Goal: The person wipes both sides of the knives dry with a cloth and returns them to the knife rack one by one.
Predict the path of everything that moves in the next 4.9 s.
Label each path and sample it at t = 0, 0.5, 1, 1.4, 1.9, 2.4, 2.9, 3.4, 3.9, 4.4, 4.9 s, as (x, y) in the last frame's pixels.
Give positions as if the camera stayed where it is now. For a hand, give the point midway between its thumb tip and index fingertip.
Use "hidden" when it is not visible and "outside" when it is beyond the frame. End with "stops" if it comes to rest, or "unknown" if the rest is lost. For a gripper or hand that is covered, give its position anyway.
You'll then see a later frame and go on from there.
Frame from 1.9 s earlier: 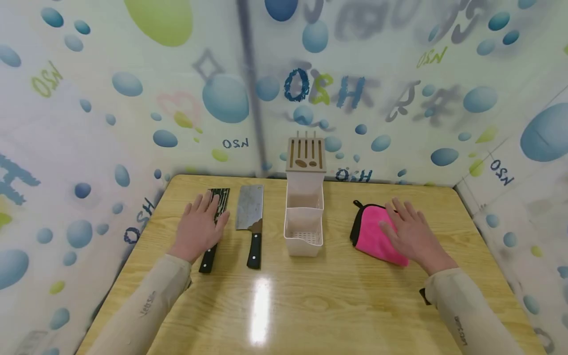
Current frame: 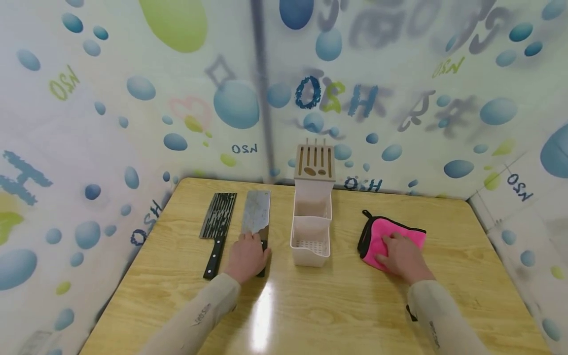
plain steel cleaver with black handle: (257, 218) (256, 218) (258, 217) (256, 214) (257, 203) (269, 183) (287, 180) (301, 182) (305, 183) (304, 187) (304, 189)
pink cloth with black trim: (390, 242) (390, 244) (389, 245) (387, 246) (376, 236) (362, 217) (353, 205) (348, 195) (332, 186) (326, 184) (325, 186)
left hand: (257, 247) (259, 249) (252, 245) (246, 240) (245, 234) (255, 221) (270, 221) (282, 219) stops
right hand: (376, 248) (378, 254) (382, 258) (383, 252) (376, 233) (365, 218) (356, 204) (350, 196) (334, 188) (324, 190) (315, 192)

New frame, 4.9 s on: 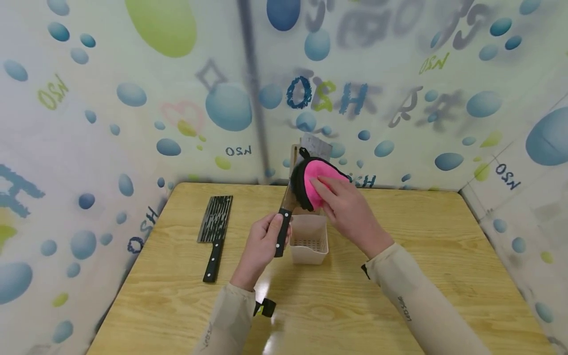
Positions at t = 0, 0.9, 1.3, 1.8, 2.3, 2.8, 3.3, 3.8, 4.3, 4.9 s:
pink cloth with black trim: (319, 184) (320, 185) (320, 190) (323, 183) (328, 172) (331, 163) (330, 168) (323, 179) (322, 188) (328, 182)
right hand: (310, 190) (307, 194) (307, 198) (314, 191) (319, 177) (324, 165) (318, 174) (311, 187) (306, 196) (310, 186)

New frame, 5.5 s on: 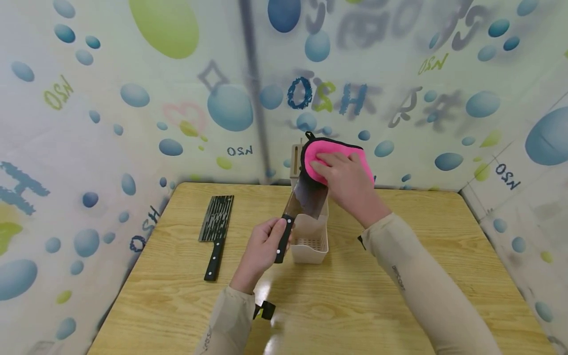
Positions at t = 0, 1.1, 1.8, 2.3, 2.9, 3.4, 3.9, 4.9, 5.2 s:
plain steel cleaver with black handle: (307, 192) (304, 191) (299, 187) (297, 186) (297, 187) (301, 189) stops
pink cloth with black trim: (334, 165) (339, 164) (331, 177) (326, 187) (324, 191) (326, 185) (330, 173) (332, 164) (329, 168)
right hand: (315, 168) (324, 164) (318, 182) (313, 191) (307, 196) (309, 188) (311, 175) (310, 165) (305, 173)

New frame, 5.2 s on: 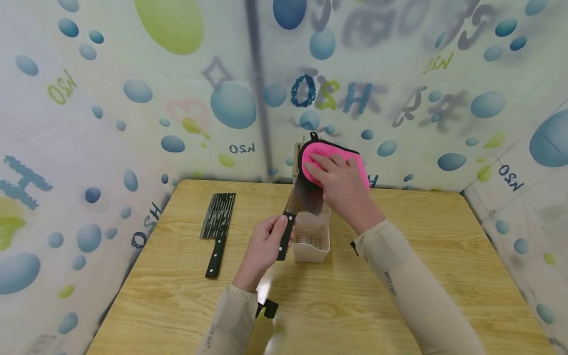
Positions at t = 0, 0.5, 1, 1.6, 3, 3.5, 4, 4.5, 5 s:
pink cloth with black trim: (333, 167) (327, 178) (326, 184) (334, 175) (345, 158) (342, 167) (337, 178) (333, 188) (334, 192)
right hand: (309, 171) (302, 184) (302, 191) (313, 179) (323, 158) (322, 169) (317, 183) (312, 193) (312, 197)

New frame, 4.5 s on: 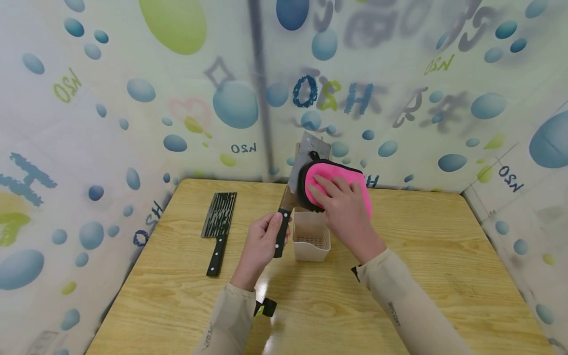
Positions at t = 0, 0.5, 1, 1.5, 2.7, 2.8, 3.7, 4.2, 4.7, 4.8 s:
pink cloth with black trim: (335, 187) (335, 191) (335, 181) (339, 165) (340, 167) (339, 171) (329, 190) (326, 199) stops
right hand: (313, 193) (313, 196) (314, 185) (317, 166) (320, 169) (319, 172) (306, 194) (304, 204) (294, 210) (296, 207)

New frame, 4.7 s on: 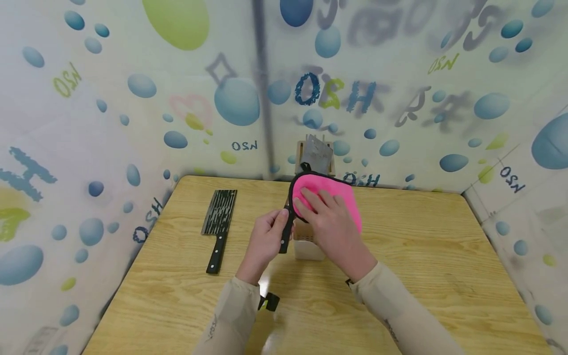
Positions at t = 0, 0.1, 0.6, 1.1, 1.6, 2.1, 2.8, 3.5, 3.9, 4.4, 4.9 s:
pink cloth with black trim: (326, 201) (327, 199) (329, 190) (333, 186) (330, 191) (330, 198) (330, 199) (335, 190) (343, 182) (347, 174) (344, 175)
right hand: (296, 209) (297, 205) (302, 194) (310, 187) (305, 195) (306, 203) (307, 205) (316, 192) (323, 182) (329, 172) (326, 175)

